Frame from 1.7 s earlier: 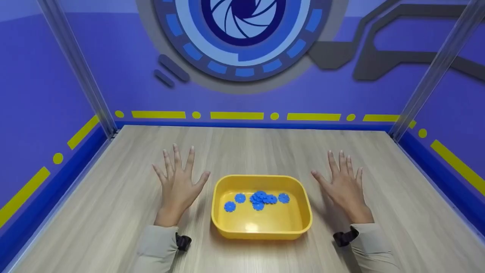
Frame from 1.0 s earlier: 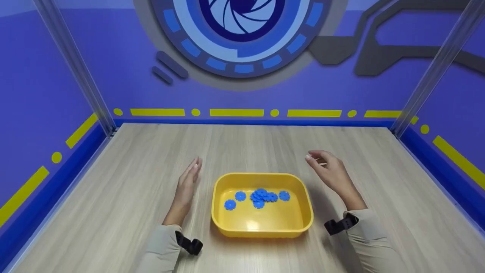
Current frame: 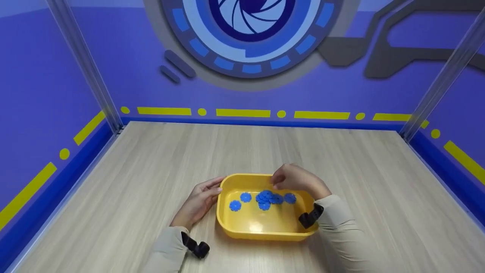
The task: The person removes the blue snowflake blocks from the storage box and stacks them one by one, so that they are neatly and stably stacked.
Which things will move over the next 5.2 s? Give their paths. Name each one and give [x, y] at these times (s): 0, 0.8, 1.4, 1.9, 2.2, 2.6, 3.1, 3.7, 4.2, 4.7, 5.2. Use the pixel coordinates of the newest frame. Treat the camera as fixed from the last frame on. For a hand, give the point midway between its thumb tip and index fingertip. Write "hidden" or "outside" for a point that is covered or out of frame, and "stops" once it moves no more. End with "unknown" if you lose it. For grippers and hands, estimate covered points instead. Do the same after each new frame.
blue snowflake block: hidden hidden [270, 199] [271, 199] [272, 196] [280, 187] [298, 178] [319, 181] [327, 192] [331, 199] [330, 201]
right hand: [276, 188] [269, 197] [270, 201] [274, 200] [275, 195] [283, 186] [302, 178] [324, 182] [331, 192] [334, 200] [335, 200]

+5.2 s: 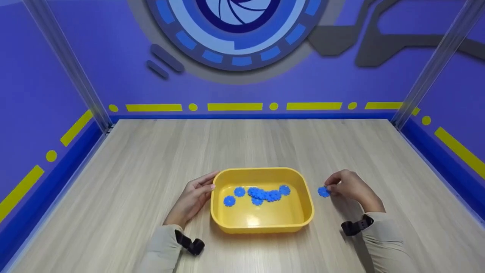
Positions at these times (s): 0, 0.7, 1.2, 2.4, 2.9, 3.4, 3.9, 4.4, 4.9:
blue snowflake block: hidden hidden hidden hidden [263, 197] [261, 196] [263, 193] [268, 186] [278, 177]
right hand: [328, 190] [321, 179] [305, 176] [263, 193] [261, 197] [263, 198] [264, 191] [268, 184] [280, 176]

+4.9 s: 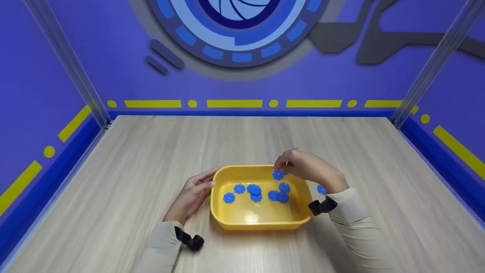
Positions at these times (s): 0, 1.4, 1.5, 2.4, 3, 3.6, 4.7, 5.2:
blue snowflake block: [278, 174] [321, 182] [321, 184] [324, 187] stops
right hand: [280, 173] [326, 182] [326, 182] [328, 187] [327, 187] [324, 182] [293, 171] [269, 180]

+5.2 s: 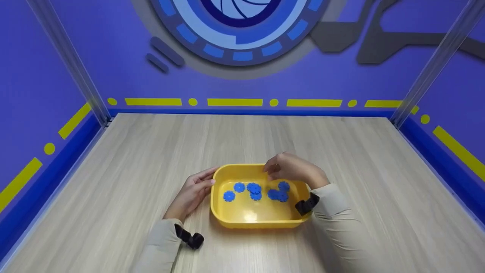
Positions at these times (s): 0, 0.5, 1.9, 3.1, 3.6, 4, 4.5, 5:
blue snowflake block: [255, 190] [255, 190] [258, 194] [280, 179] [293, 173] [305, 174] [319, 181] [323, 186]
right hand: [269, 179] [257, 189] [262, 194] [282, 177] [298, 171] [311, 173] [323, 180] [328, 184]

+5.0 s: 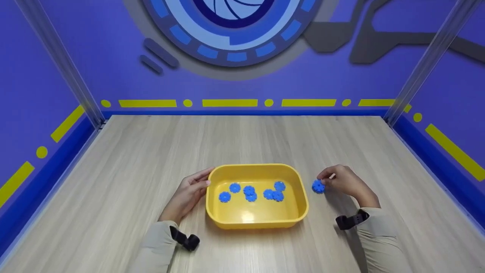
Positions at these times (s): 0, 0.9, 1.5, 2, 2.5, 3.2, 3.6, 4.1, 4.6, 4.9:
right hand: [323, 183] [322, 185] [318, 175] [294, 172] [270, 179] [251, 190] [251, 194] [253, 198] [255, 194] [258, 191]

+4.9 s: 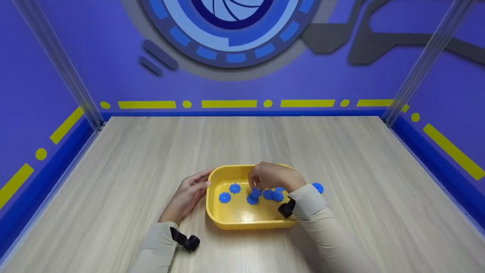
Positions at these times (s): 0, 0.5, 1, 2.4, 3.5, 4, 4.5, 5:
blue snowflake block: [255, 193] [266, 188] [276, 180] [313, 181] [317, 187] stops
right hand: [258, 192] [267, 185] [279, 179] [318, 179] [323, 186] [322, 186] [322, 181] [305, 173]

